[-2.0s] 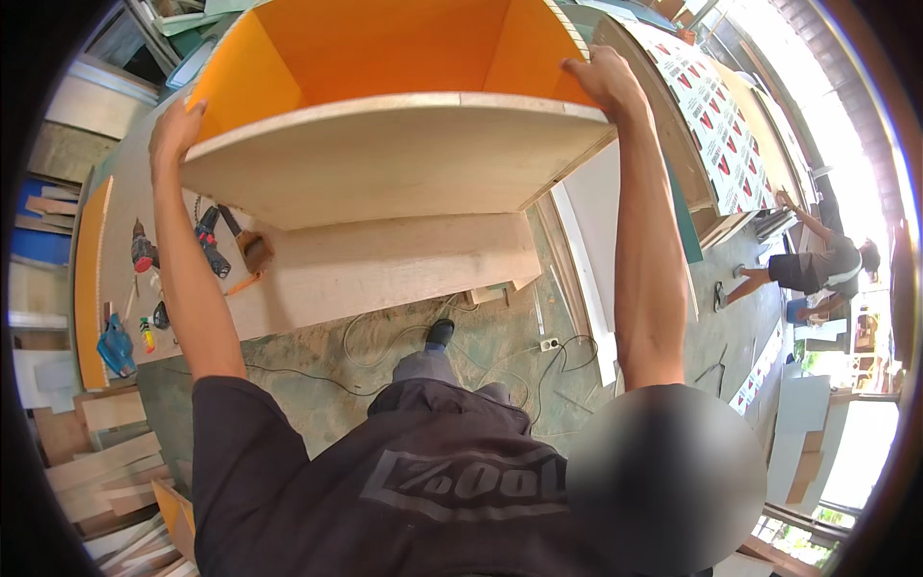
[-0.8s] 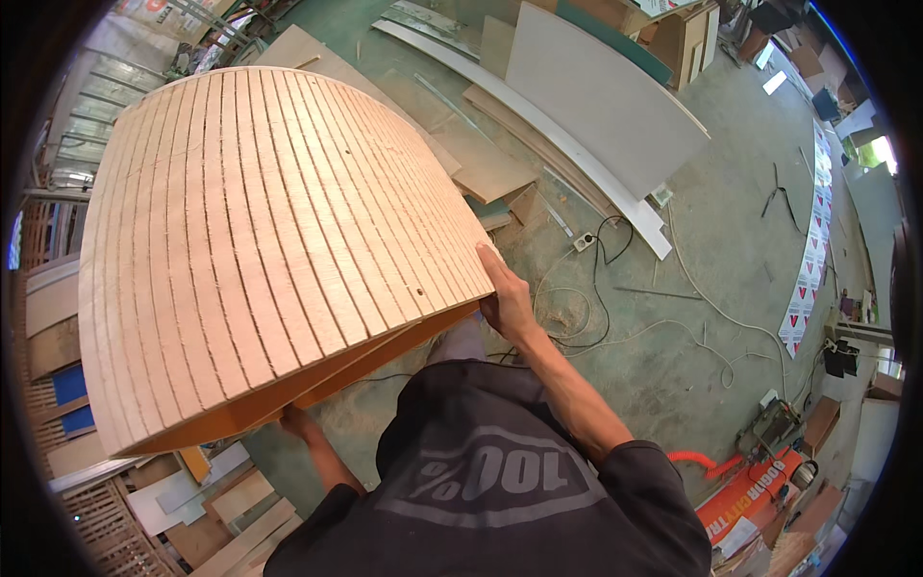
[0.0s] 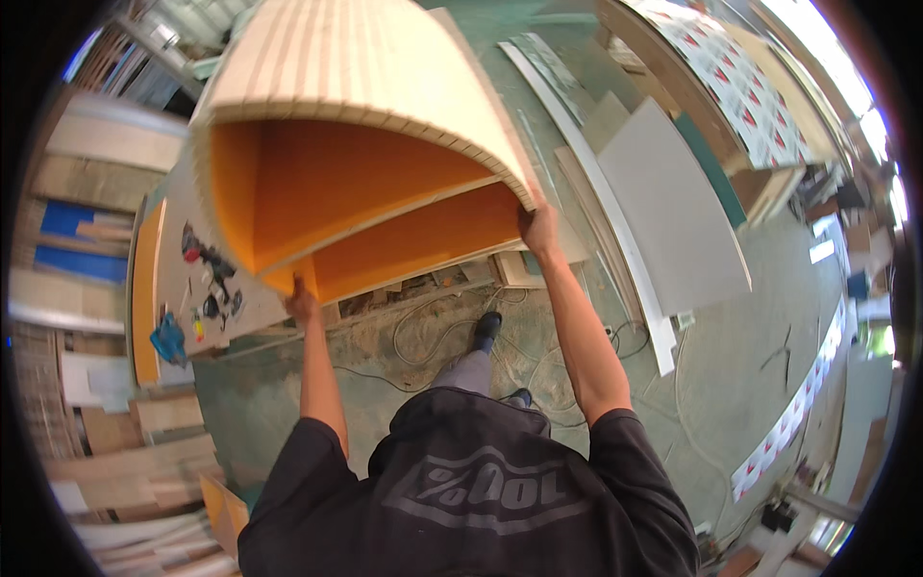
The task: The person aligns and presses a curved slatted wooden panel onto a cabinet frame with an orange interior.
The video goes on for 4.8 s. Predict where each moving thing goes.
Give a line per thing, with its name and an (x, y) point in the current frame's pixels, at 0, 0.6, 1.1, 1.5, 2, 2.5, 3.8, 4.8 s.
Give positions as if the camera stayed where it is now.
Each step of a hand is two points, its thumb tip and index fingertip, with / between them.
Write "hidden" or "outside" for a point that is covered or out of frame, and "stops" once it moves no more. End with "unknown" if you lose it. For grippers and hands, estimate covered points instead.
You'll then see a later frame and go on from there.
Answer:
arched wooden cabinet with orange interior: (361, 159) (375, 142) stops
left hand: (297, 273)/(295, 274) (227, 155)/(206, 125) (255, 130)/(228, 92) (204, 163)/(211, 119) (241, 205)/(262, 188) (239, 209)/(257, 193) (409, 400)/(413, 411) (397, 412)/(397, 417)
right hand: (536, 184)/(520, 181) (550, 289)/(553, 289) (573, 437)/(570, 439) (547, 421)/(545, 417) (545, 415)/(544, 416) (533, 435)/(536, 433) (547, 400)/(547, 401) (522, 396)/(528, 398)

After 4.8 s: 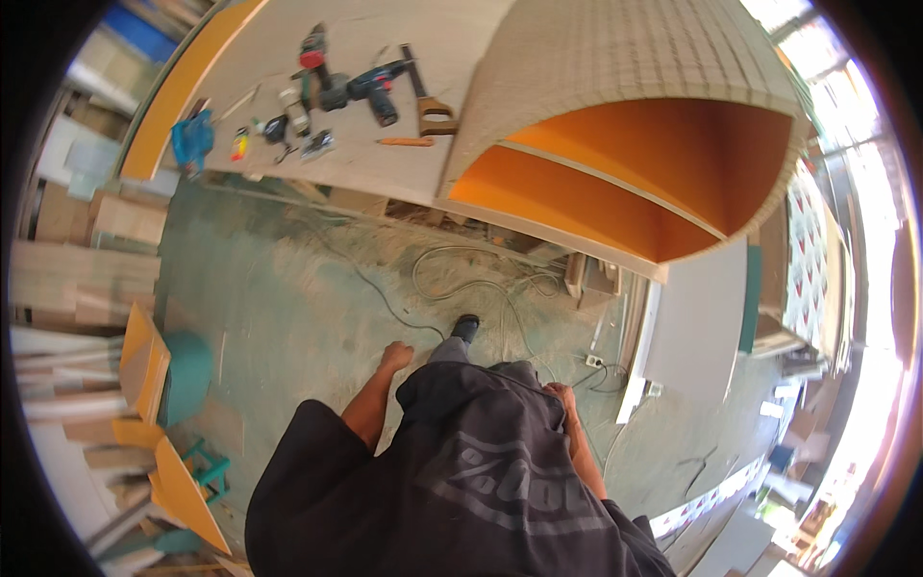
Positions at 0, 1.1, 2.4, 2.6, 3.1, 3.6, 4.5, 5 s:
left hand: (410, 347)/(404, 351) (632, 246)/(630, 229) (639, 241)/(631, 232) (636, 241)/(627, 230) (646, 247)/(636, 233) (647, 247)/(632, 231) (644, 246)/(633, 230) (666, 255)/(663, 255)
right hand: (544, 386)/(544, 389) (643, 260)/(656, 264) (625, 296)/(632, 297) (567, 355)/(563, 361) (539, 360)/(535, 362) (535, 362)/(531, 363) (540, 368)/(536, 369) (541, 374)/(537, 375)

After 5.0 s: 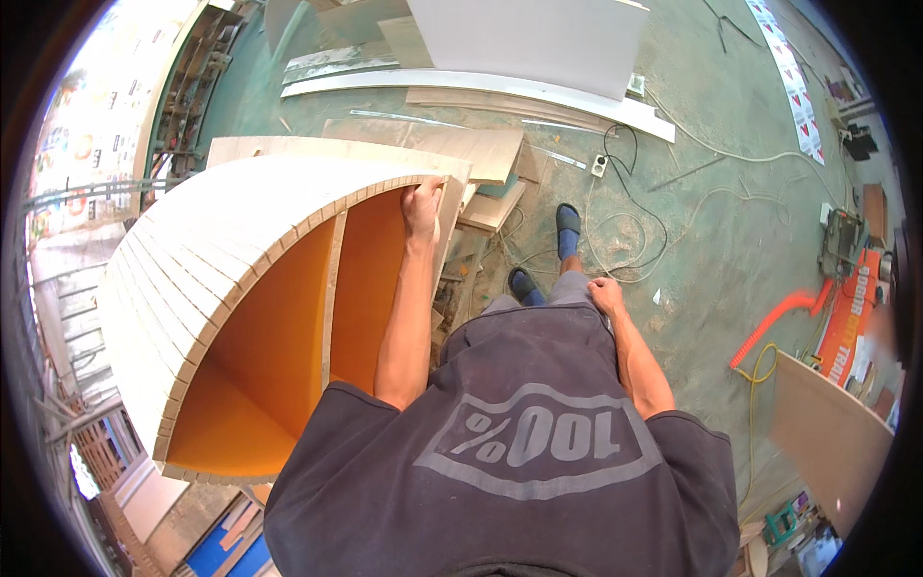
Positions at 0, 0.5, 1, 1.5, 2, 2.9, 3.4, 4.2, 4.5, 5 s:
left hand: (432, 174)/(436, 169) (420, 158)/(426, 169) (411, 288)/(430, 273) (213, 260)/(223, 220) (236, 239)/(247, 201) (391, 204)/(406, 190) (374, 180)/(374, 157) (380, 168)/(375, 158) (384, 165)/(377, 153) (396, 178)/(398, 169)
right hand: (591, 283)/(593, 283) (595, 279)/(597, 277) (534, 221)/(543, 227) (276, 181)/(281, 162) (333, 140)/(335, 146) (367, 148)/(367, 154) (354, 156)/(358, 155) (363, 153)/(362, 159) (361, 155)/(363, 161) (369, 154)/(370, 154)

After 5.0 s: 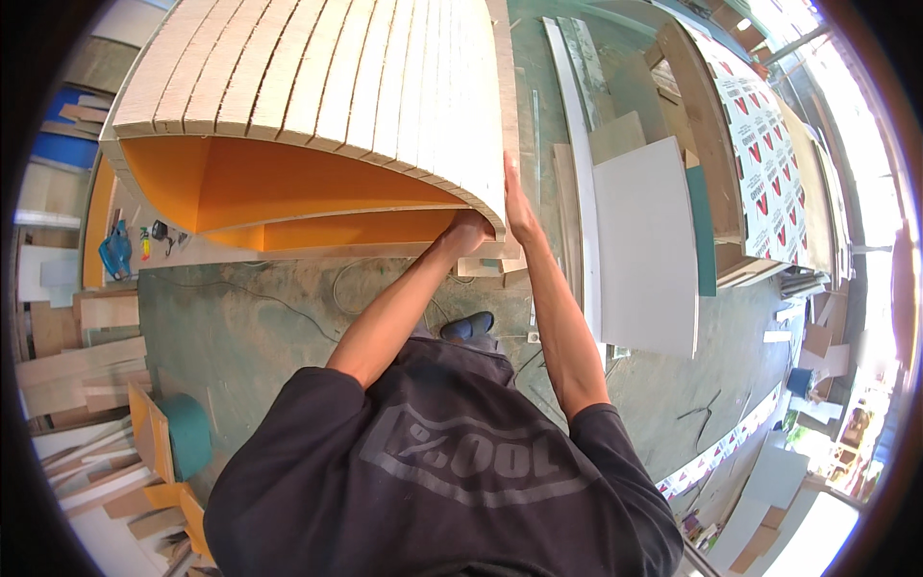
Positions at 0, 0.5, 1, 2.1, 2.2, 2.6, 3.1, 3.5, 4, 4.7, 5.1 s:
left hand: (491, 193)/(498, 187) (384, 314)/(388, 327) (404, 333)/(397, 338) (361, 453)/(357, 453) (361, 458)/(356, 457) (353, 481)/(346, 475) (347, 501)/(344, 497) (333, 509)/(332, 506) (337, 491)/(337, 490) stops
right hand: (512, 167)/(509, 158) (554, 332)/(550, 338) (494, 363)/(500, 355) (445, 451)/(449, 445) (445, 456)/(449, 451) (450, 518)/(455, 516) (428, 496)/(434, 493) (400, 505)/(404, 500) (416, 513)/(421, 508) (417, 511)/(422, 505) (419, 506)/(424, 501)

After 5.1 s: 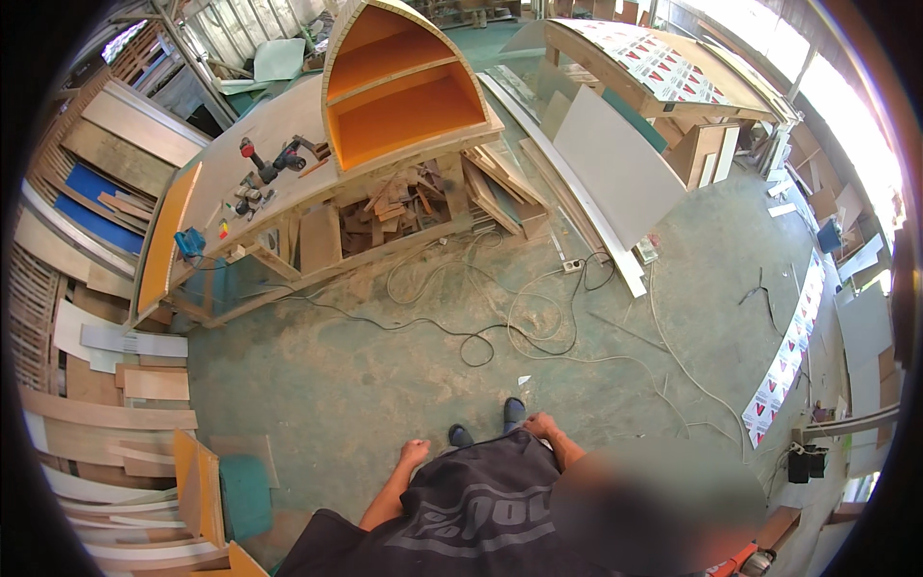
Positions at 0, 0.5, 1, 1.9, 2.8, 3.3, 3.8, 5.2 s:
thin wooden strip: hidden hidden hidden hidden hidden hidden (419, 43) outside
left hand: (429, 441)/(425, 446) (432, 439)/(430, 444) (435, 446)/(432, 454) (421, 405)/(418, 412) (312, 177)/(319, 183) (371, 8)/(357, 4) (351, 5)/(337, 9) outside/(350, 0)
right hand: (523, 424)/(526, 423) (523, 423)/(529, 422) (523, 428)/(529, 427) (545, 402)/(547, 406) (506, 288)/(507, 299) (548, 202)/(540, 212) (489, 79)/(488, 84) outside

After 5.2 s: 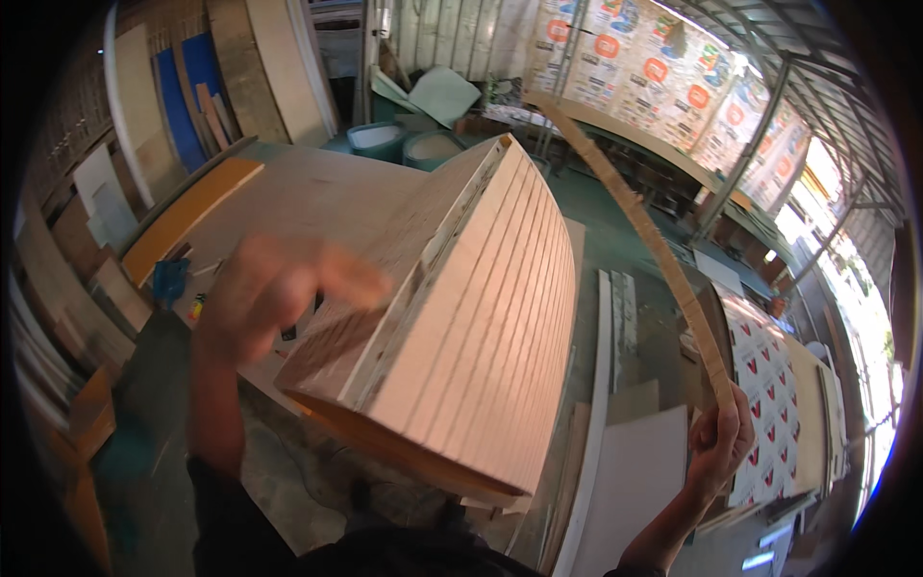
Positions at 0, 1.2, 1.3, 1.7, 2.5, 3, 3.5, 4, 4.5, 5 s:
thin wooden strip: (660, 251) (357, 242) (369, 242) (421, 229) (437, 279) (327, 317) (370, 260) (449, 258) (473, 255) (464, 255)
left hand: (307, 280)/(376, 288) (508, 191)/(511, 162) (512, 196)/(511, 164) (513, 182)/(514, 160) (508, 176)/(513, 159) (384, 263)/(453, 217) (330, 324)/(430, 258) (520, 140)/(516, 133) (528, 149)/(533, 141) (531, 142)/(534, 136)
right hand: (736, 404)/(720, 384) (364, 406)/(426, 356) (377, 403)/(436, 352) (385, 376)/(456, 317) (403, 424)/(406, 395) (399, 451)/(432, 405) (398, 420)/(401, 391) (392, 421)/(405, 385) (400, 423)/(394, 391) (397, 433)/(433, 387)

